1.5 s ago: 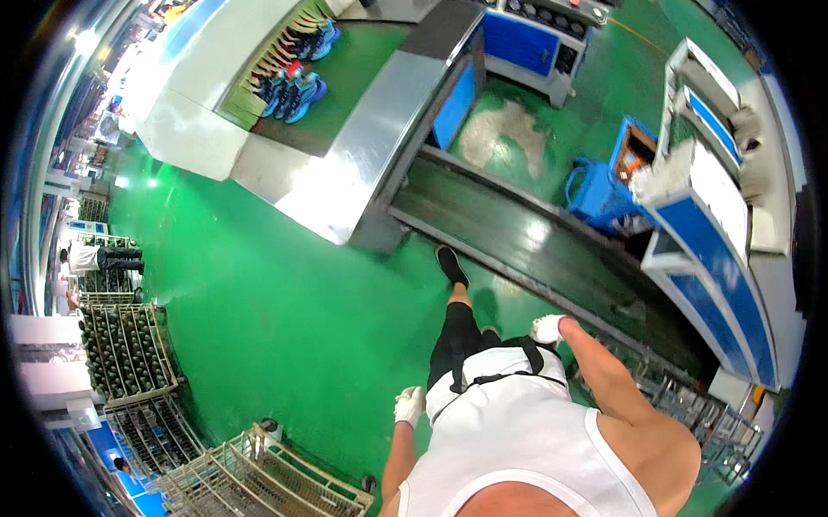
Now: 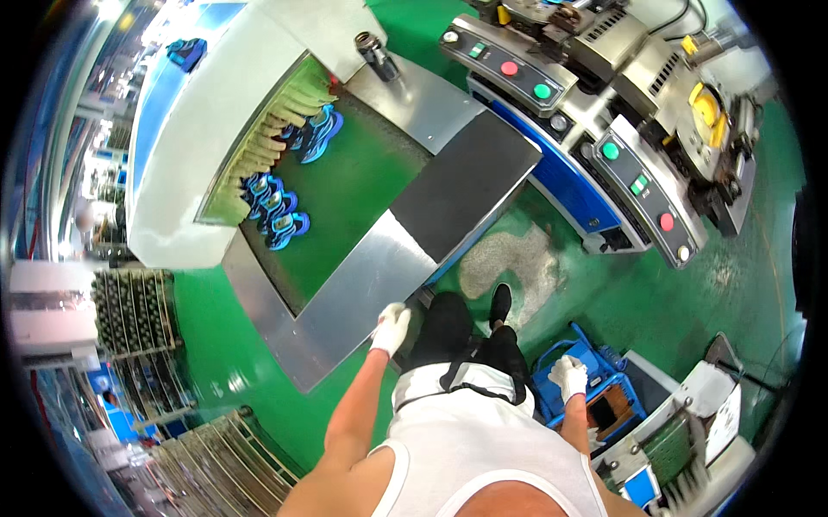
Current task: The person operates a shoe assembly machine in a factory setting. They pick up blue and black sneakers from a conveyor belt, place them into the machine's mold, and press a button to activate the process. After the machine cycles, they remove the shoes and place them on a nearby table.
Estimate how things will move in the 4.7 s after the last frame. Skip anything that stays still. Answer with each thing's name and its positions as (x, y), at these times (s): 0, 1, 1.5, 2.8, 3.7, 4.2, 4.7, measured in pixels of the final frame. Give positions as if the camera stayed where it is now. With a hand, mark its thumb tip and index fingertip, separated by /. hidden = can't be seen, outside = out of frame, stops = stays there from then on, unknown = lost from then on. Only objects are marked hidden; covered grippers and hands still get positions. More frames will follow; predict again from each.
blue and black sneaker: (287, 229) (287, 229) (287, 229) (527, 159) (702, 117) (727, 115) (727, 115)
blue and black sneaker: (276, 209) (276, 209) (276, 209) (276, 209) (276, 209) (276, 209) (291, 222)
left hand: (406, 312)/(400, 308) (414, 247)/(406, 243) (300, 243)/(275, 251) (525, 136)/(527, 131) (538, 173)/(539, 155) (408, 215)/(401, 214) (278, 223)/(268, 230)
right hand: (564, 357)/(562, 356) (577, 258)/(578, 259) (618, 301)/(617, 302) (527, 174)/(542, 147) (698, 123)/(704, 131) (663, 126)/(690, 117) (633, 192)/(660, 161)

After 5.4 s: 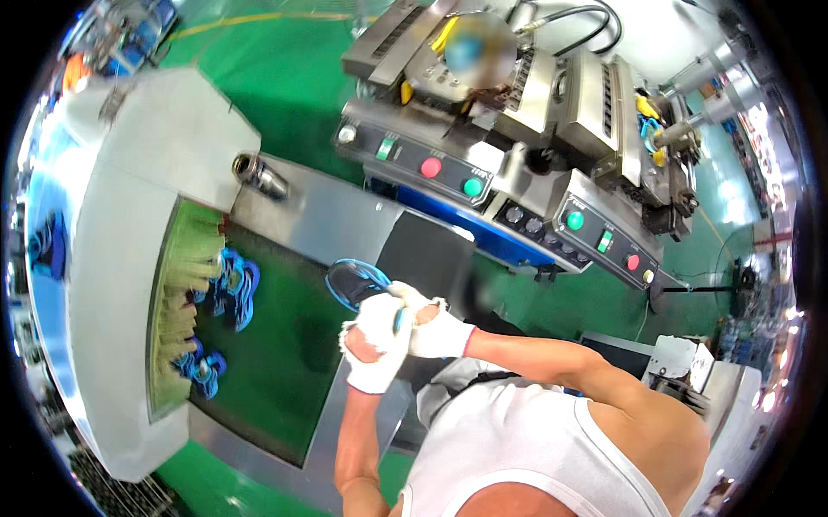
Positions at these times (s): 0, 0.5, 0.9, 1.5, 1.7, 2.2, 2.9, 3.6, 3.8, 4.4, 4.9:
blue and black sneaker: (365, 290) (585, 211) (592, 209) (458, 51) (459, 56) (458, 60) (471, 25) stops
blue and black sneaker: (464, 48) (464, 48) (459, 51) (385, 212) (391, 292) (406, 291) (378, 342) (593, 383) (646, 428) (690, 414) hidden
left hand: (405, 317)/(398, 307) (474, 57)/(457, 31) (466, 43)/(440, 25) (381, 242)/(355, 218) (397, 311)/(370, 298) (417, 316)/(382, 316) (389, 358)/(357, 355) (570, 395)/(582, 362) (627, 424)/(644, 401) (677, 414)/(690, 398) (335, 312)/(328, 318)
right hand: (393, 336)/(390, 298) (593, 255)/(578, 231) (598, 258)/(594, 243) (453, 39)/(454, 39) (460, 41)/(464, 44) (446, 50)/(459, 49) (464, 213)/(465, 171) (582, 396)/(578, 383) (607, 444)/(602, 430) (575, 450)/(582, 443) (575, 371)/(580, 357)

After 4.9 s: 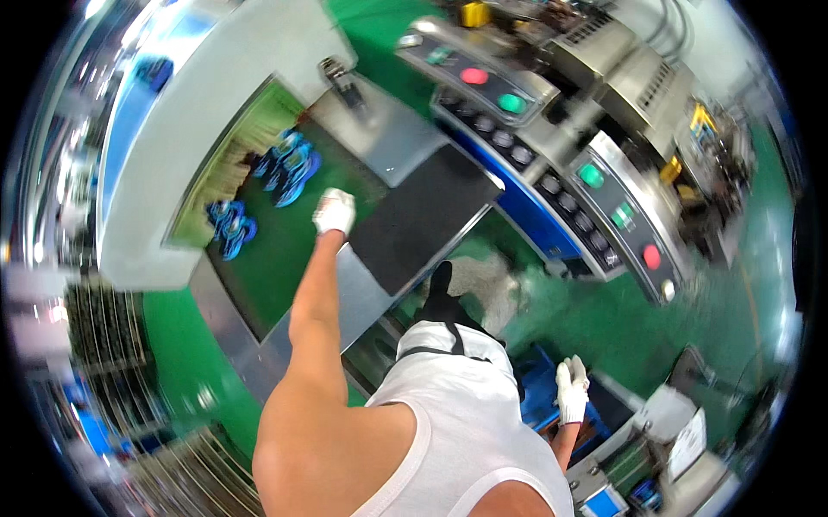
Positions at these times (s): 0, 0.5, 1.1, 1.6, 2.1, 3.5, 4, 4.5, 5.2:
blue and black sneaker: (697, 133) (697, 133) (697, 133) (697, 133) (697, 133) (677, 154) (519, 202) (398, 233) (635, 340)
blue and black sneaker: (237, 237) (238, 241) (297, 228) (566, 187) (672, 300) (676, 283) (665, 145) (684, 129) (684, 129)
left hand: (355, 202)/(348, 208) (240, 242)/(219, 250) (301, 233)/(297, 231) (560, 139)/(578, 97) (663, 172)/(669, 144) (656, 152)/(653, 142) (462, 219)/(462, 204) (371, 265)/(358, 254) (565, 335)/(584, 297)
right hand: (562, 365)/(573, 357) (539, 302)/(549, 302) (368, 243)/(378, 210) (557, 238)/(560, 251) (647, 335)/(647, 323) (654, 315)/(659, 310) (659, 142)/(663, 146) (607, 147)/(636, 135) (544, 348)/(603, 343)

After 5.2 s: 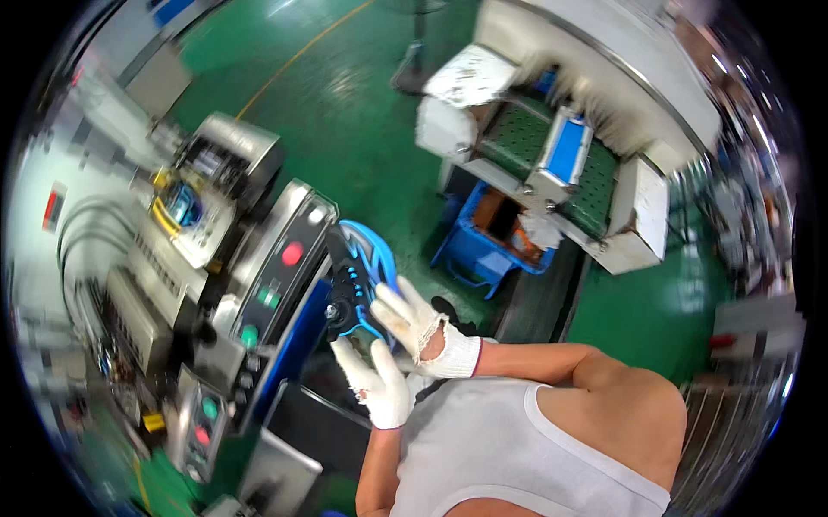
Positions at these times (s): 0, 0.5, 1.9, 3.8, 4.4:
blue and black sneaker: (360, 279) (600, 143) hidden hidden hidden
blue and black sneaker: (120, 360) (120, 360) (120, 360) (335, 477) (319, 485)
blue and black sneaker: hidden hidden (322, 511) (154, 338) (131, 356)
left hand: (379, 350)/(340, 333) (512, 268)/(506, 228) (329, 499)/(324, 500) (367, 472)/(370, 488) (346, 485)/(346, 501)
right hand: (400, 359)/(376, 308) (590, 149)/(614, 152) (342, 485)/(310, 474) (148, 344)/(149, 334) (260, 389)/(228, 383)

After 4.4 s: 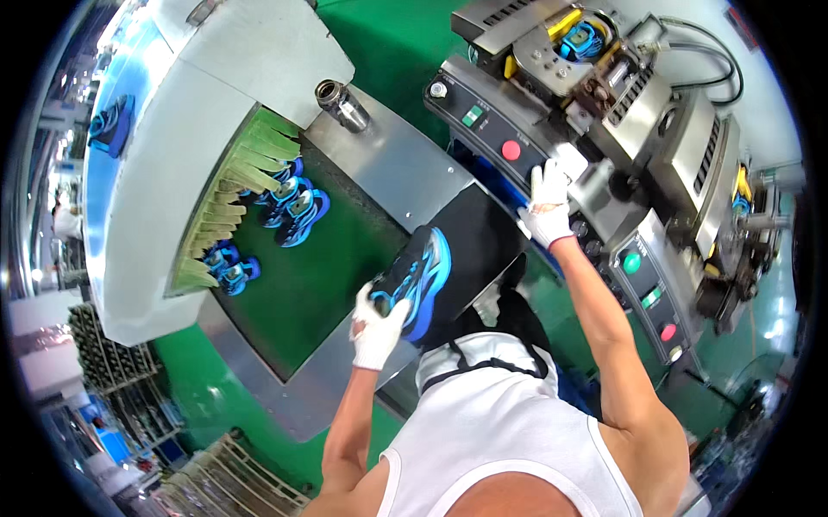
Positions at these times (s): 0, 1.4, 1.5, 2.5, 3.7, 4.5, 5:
blue and black sneaker: (414, 282) outside outside hidden outside stops
left hand: (403, 304)/(367, 285) (555, 439)/(582, 425) (551, 413)/(575, 395) (425, 271)/(418, 267) (425, 259)/(411, 239) (421, 225)/(412, 235) (429, 225)/(428, 229)
right hand: (521, 204)/(537, 167) outside/(587, 516) outside/(583, 516) (491, 340)/(495, 330) (523, 346)/(524, 335) (511, 308)/(518, 305) (519, 295)/(521, 295)

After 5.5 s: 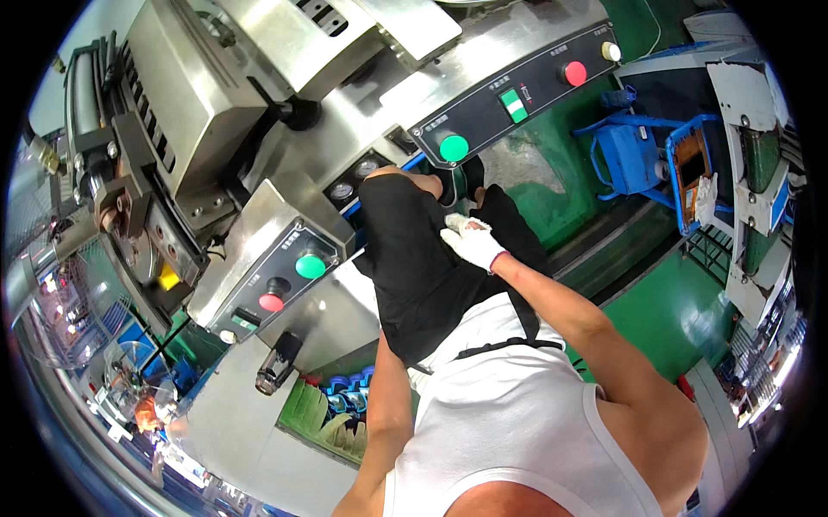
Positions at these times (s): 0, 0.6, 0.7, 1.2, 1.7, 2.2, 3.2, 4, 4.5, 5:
blue and black sneaker: hidden hidden hidden hidden hidden hidden (143, 184) (143, 184) (160, 165) (121, 222)
blue and black sneaker: (376, 387) (376, 387) (376, 387) (376, 387) (376, 387) (376, 387) (386, 389) (348, 380) (455, 283) (437, 223)
left hand: (386, 280)/(396, 270) (388, 309)/(389, 306) (383, 316)/(384, 310) (389, 296)/(382, 288) (368, 277)/(350, 255) (401, 308)/(392, 299) (403, 393)/(384, 400) (365, 386)/(339, 375) (150, 174)/(121, 180) (121, 235)/(96, 241)
right hand: (443, 231)/(448, 219) (467, 224)/(469, 212) (472, 215)/(475, 203) (473, 204)/(476, 186) (558, 215)/(557, 211) (560, 226)/(560, 228) (471, 165)/(468, 143) (368, 396)/(336, 378) (480, 322)/(464, 263) (481, 274)/(488, 279)

